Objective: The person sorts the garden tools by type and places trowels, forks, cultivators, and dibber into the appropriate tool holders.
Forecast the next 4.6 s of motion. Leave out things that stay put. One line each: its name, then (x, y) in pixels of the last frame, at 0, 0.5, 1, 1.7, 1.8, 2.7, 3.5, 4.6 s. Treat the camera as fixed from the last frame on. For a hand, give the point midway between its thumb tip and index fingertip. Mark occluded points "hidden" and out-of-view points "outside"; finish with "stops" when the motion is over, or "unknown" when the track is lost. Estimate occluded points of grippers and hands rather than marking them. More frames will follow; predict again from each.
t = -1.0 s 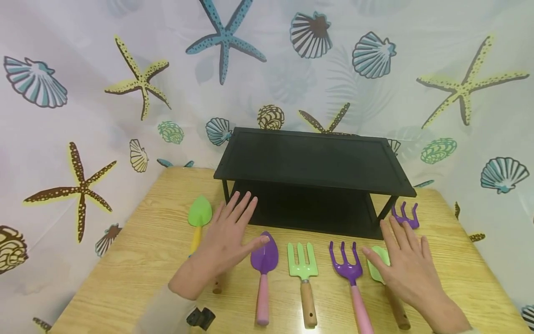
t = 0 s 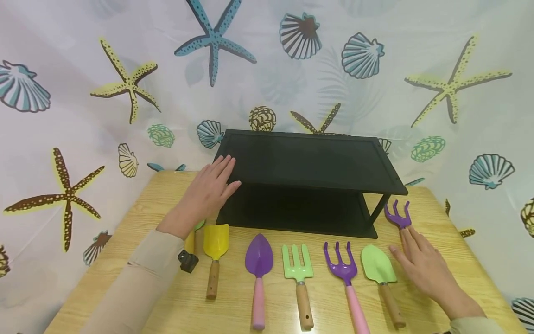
purple cultivator with pink handle: (403, 225) (403, 225) (403, 225) (400, 226) (400, 226) (408, 212) (422, 179) (377, 158)
right hand: (393, 233) (395, 234) (395, 236) (397, 234) (398, 233) (408, 222) (420, 191) (376, 169)

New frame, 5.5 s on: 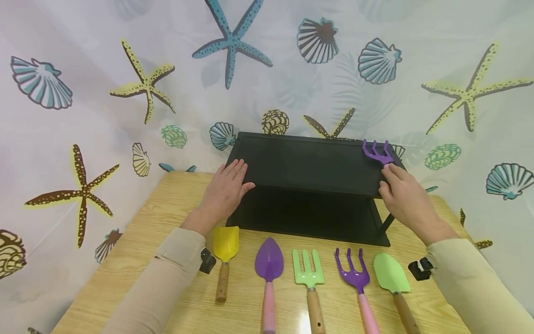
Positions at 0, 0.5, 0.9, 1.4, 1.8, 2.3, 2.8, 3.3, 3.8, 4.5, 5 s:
green trowel with wooden handle: (395, 290) (395, 290) (395, 290) (395, 290) (395, 290) (395, 290) (395, 290) (397, 286) (395, 278) (381, 244) (372, 227)
right hand: (377, 174) (396, 180) (411, 196) (410, 232) (402, 258) (390, 289) (395, 296) (393, 291) (392, 286) (378, 253) (368, 234)

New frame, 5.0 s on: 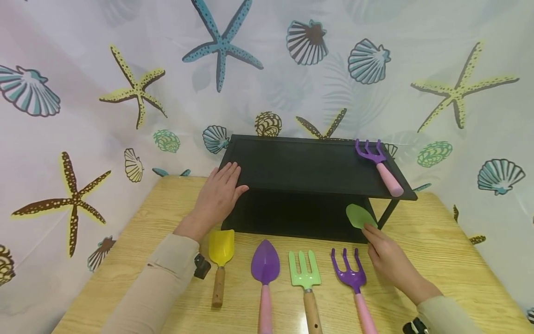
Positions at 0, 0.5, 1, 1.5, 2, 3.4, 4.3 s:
green trowel with wooden handle: (366, 226) (362, 217) (358, 214) stops
right hand: (362, 233) (356, 221) (352, 217) (350, 216) (351, 216) (369, 243) (368, 285)

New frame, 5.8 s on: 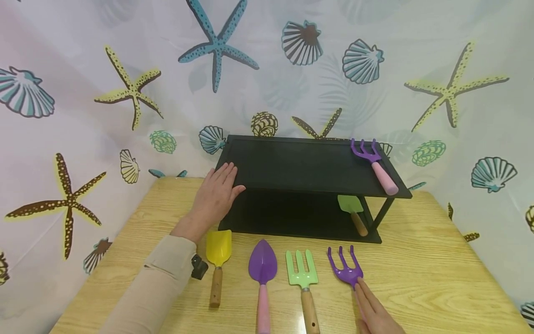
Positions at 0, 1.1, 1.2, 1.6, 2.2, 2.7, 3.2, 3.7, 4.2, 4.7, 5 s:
purple cultivator with pink handle: (355, 284) (360, 276) (360, 276) (363, 272) (363, 253) (364, 241) (363, 234) (352, 204) (346, 178) (338, 163) (334, 161)
right hand: (354, 294) (364, 286) (363, 285) (366, 283) (369, 267) (370, 256) (371, 251) (357, 219) (348, 189) (337, 172) (332, 168)

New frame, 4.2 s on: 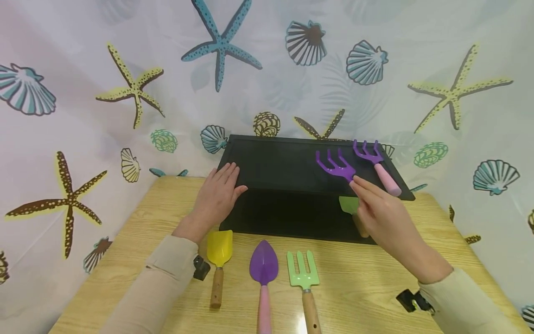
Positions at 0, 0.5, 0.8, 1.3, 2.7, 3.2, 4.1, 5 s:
purple cultivator with pink handle: (350, 179) (341, 165) (337, 162) (332, 158) stops
right hand: (352, 191) (340, 173) (335, 169) (329, 170) (338, 185) (342, 213) (323, 268) (303, 310)

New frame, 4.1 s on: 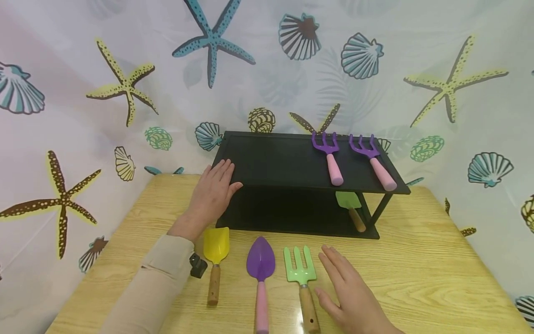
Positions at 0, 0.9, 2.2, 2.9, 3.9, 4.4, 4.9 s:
green fork with wooden handle: (302, 281) (302, 281) (305, 278) (310, 272) (310, 228) (306, 200) (298, 176)
right hand: (317, 264) (298, 306) (311, 290) (318, 282) (321, 245) (315, 215) (303, 191)

